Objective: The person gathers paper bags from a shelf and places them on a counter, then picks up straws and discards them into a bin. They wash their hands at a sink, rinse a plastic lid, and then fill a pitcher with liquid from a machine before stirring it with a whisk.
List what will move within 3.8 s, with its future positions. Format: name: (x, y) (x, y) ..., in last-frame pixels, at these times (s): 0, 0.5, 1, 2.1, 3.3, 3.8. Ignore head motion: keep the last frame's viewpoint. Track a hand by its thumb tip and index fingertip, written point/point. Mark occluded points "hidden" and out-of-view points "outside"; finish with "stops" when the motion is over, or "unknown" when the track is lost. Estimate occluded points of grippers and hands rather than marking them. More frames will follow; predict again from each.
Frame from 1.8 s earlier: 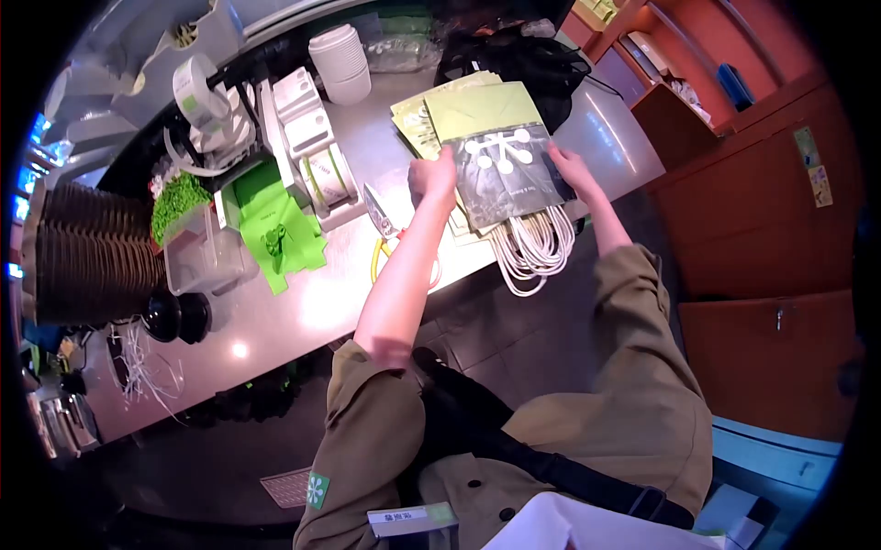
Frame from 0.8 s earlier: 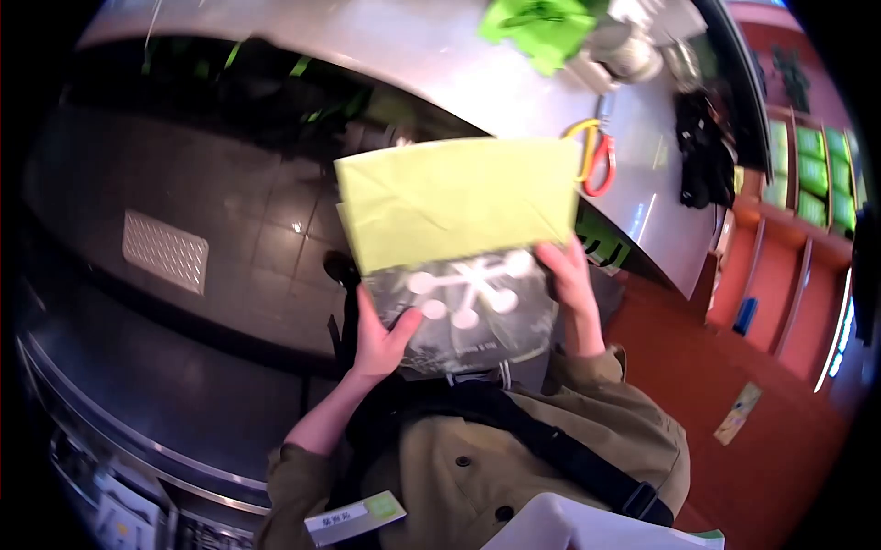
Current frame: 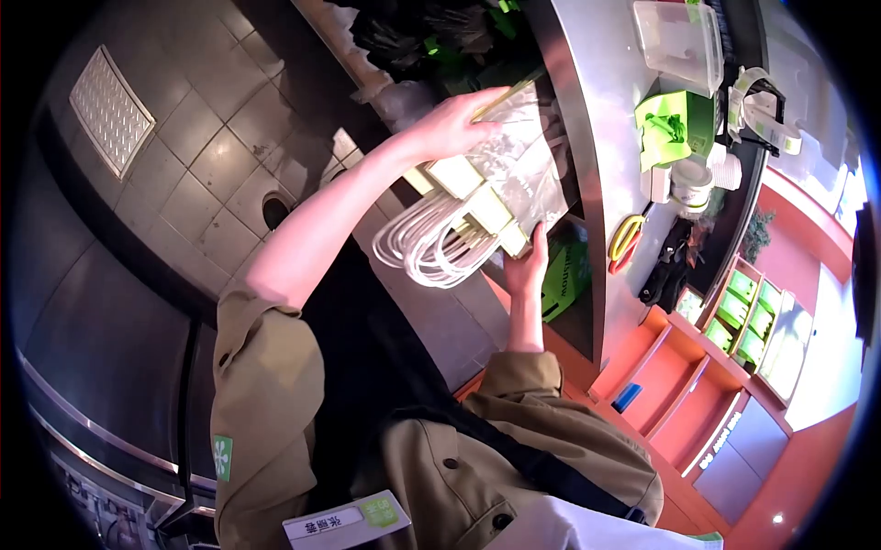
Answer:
stack of green and grey paper bags: (507, 168) (516, 144) (480, 159) (491, 158) stops
scissors with yellow and red handles: (630, 234) (630, 234) (630, 234) (631, 252) (669, 231) (669, 231)
left hand: (502, 130)/(501, 91) (572, 81)/(567, 71) (495, 50)/(487, 38) (463, 155)/(454, 137) unknown
right hand: (549, 224)/(532, 205) (479, 257)/(464, 248) (537, 289)/(533, 282) (629, 272)/(634, 269) unknown

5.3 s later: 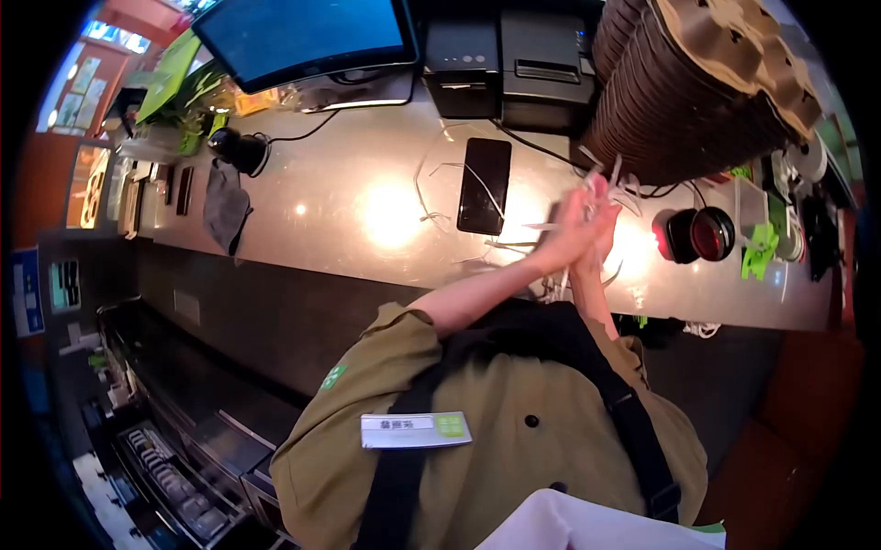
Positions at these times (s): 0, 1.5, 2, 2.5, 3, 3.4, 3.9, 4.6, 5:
bunch of thin white straw-like strips: (589, 209) (573, 315) (732, 448) (756, 449) (775, 473) (769, 501) outside outside outside
left hand: (597, 212)/(589, 190) (577, 302)/(581, 292) (753, 442)/(749, 441) (773, 444)/(771, 448) (775, 468)/(772, 471) (771, 500)/(766, 502) outside outside outside
right hand: (612, 210)/(596, 182) (560, 302)/(570, 284) (744, 460)/(751, 442) (756, 450)/(756, 437) (783, 472)/(783, 475) (770, 507)/(768, 507) outside outside outside

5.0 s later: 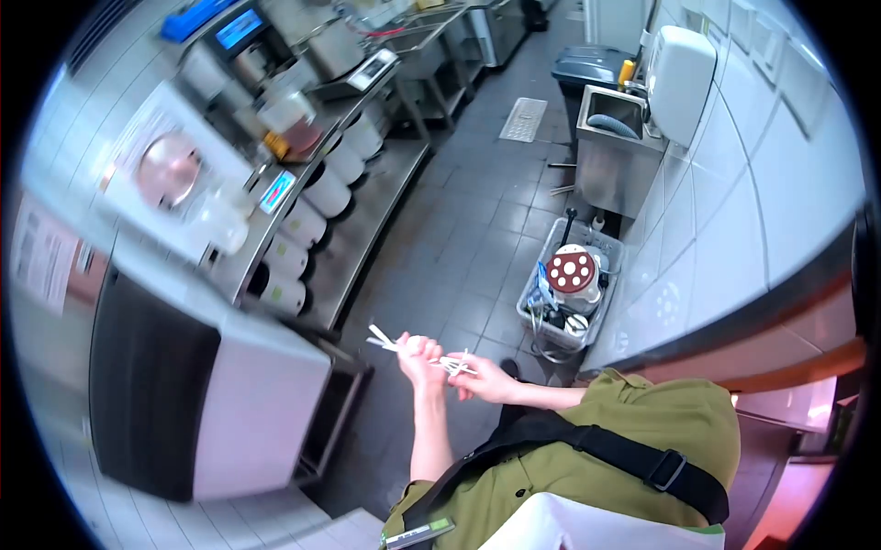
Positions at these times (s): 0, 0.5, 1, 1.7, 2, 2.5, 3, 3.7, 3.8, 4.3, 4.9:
bunch of thin white straw-like strips: (424, 356) (397, 155) (482, 68) (466, 46) (501, 19) (525, 46) (577, 45) hidden hidden hidden hidden
grey trash bin lid: (592, 65) (592, 65) (592, 65) (592, 65) (592, 65) (592, 65) (592, 23) outside outside hidden hidden
left hand: (399, 338)/(411, 352) (390, 152)/(403, 149) (480, 63)/(482, 66) (465, 43)/(468, 45) (501, 18)/(505, 20) (523, 45)/(527, 45) (578, 40)/(577, 49) (463, 18)/(465, 19) (437, 18)/(440, 20) (381, 32)/(384, 34) (370, 38)/(369, 42)
right hand: (452, 378)/(446, 362) (391, 151)/(396, 149) (497, 63)/(499, 64) (547, 93)/(544, 92) (552, 81)/(552, 82) (553, 49)/(550, 50) (564, 10)/(566, 18) (516, 5)/(515, 9) (483, 1)/(483, 5) (380, 27)/(378, 29) (371, 42)/(372, 47)

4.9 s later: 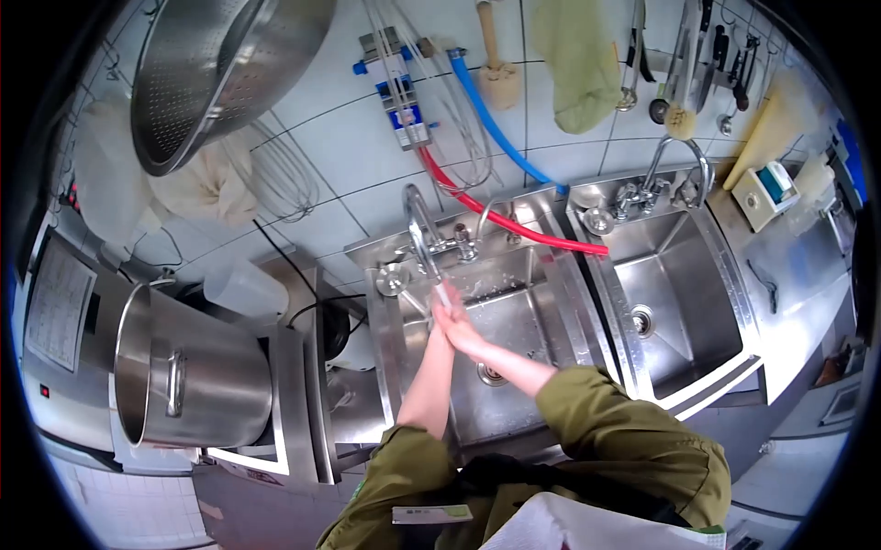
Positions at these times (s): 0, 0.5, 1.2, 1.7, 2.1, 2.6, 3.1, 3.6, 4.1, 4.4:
left hand: (436, 298)/(445, 281) (434, 297)/(454, 289) (489, 384)/(484, 367) (529, 431)/(531, 420) (475, 483)/(449, 456) (526, 545)/(506, 545) (753, 436)/(746, 416) (800, 389)/(798, 366) (695, 402)/(677, 379) (542, 511)/(520, 498)
right hand: (455, 281)/(459, 280) (434, 292)/(431, 299) (468, 280)/(476, 281) (505, 397)/(493, 400) (540, 464)/(526, 451) (720, 462)/(717, 451) (754, 474)/(749, 473) (826, 377)/(821, 384) unknown

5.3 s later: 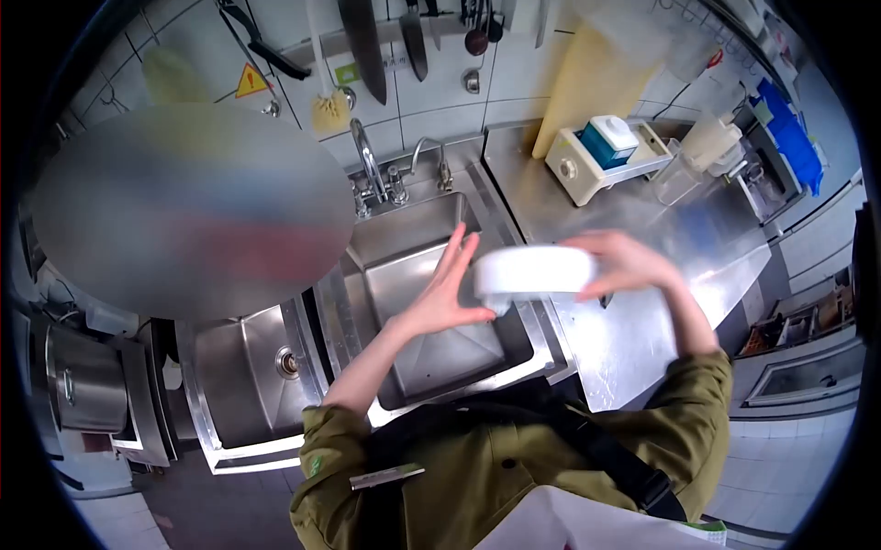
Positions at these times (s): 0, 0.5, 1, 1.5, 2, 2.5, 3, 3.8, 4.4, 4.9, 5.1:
white plastic pitcher lid: (535, 272) (415, 259) (414, 300) (406, 260) (423, 284) (180, 393) (165, 423) (175, 400) (213, 340) (422, 268) (437, 254)
long metal whisk: (128, 187) (128, 187) (128, 187) (128, 187) (128, 187) (128, 187) (123, 194) (90, 323) (386, 256) (367, 230) (381, 227)
left hand: (474, 297)/(461, 236) (394, 250)/(378, 246) (389, 267)/(391, 274) (402, 239)/(371, 244) (414, 334)/(399, 283) (205, 427)/(182, 415) (177, 457)/(165, 438) (182, 437)/(177, 418) (204, 402)/(207, 358) (369, 293)/(388, 241) (384, 273)/(406, 230)
right hand: (585, 299)/(573, 254) (396, 186)/(404, 181) (397, 261)/(398, 258) (400, 178)/(401, 170) (430, 216)/(432, 212) (100, 218)/(106, 191) (51, 176)/(52, 141) unknown

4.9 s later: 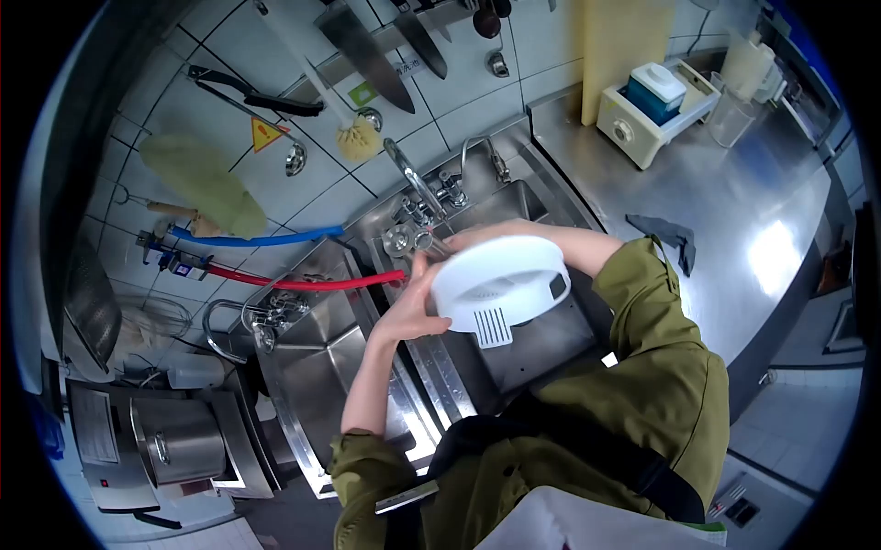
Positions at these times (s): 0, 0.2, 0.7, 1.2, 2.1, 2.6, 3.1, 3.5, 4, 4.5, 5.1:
white plastic pitcher lid: (500, 283) (512, 261) (502, 258) (444, 339) outside outside outside (204, 548) (190, 521) (197, 517) (201, 542)
long metal whisk: (432, 246) (446, 238) (450, 244) (431, 322) outside outside outside outside (190, 530) (196, 542) outside
empty clear plastic pitcher: hidden hidden hidden hidden hidden (159, 472) (159, 472) (156, 461) (166, 500) (194, 515) (180, 437)
left hand: (448, 323)/(456, 261) (460, 296)/(474, 242) (461, 302)/(470, 245) (418, 385)/(402, 319) outside outside outside outside (191, 531)/(188, 525) (198, 527)/(195, 523) (203, 549)/(200, 549)
right hand: (474, 272)/(458, 263) (471, 245)/(458, 238) (474, 159)/(475, 156) (470, 170)/(475, 168) (275, 503)/(283, 497) (245, 530)/(250, 525) (196, 539)/(198, 536) (159, 465)/(153, 455) (174, 510)/(171, 508) (195, 526)/(196, 527) (174, 444)/(177, 443)

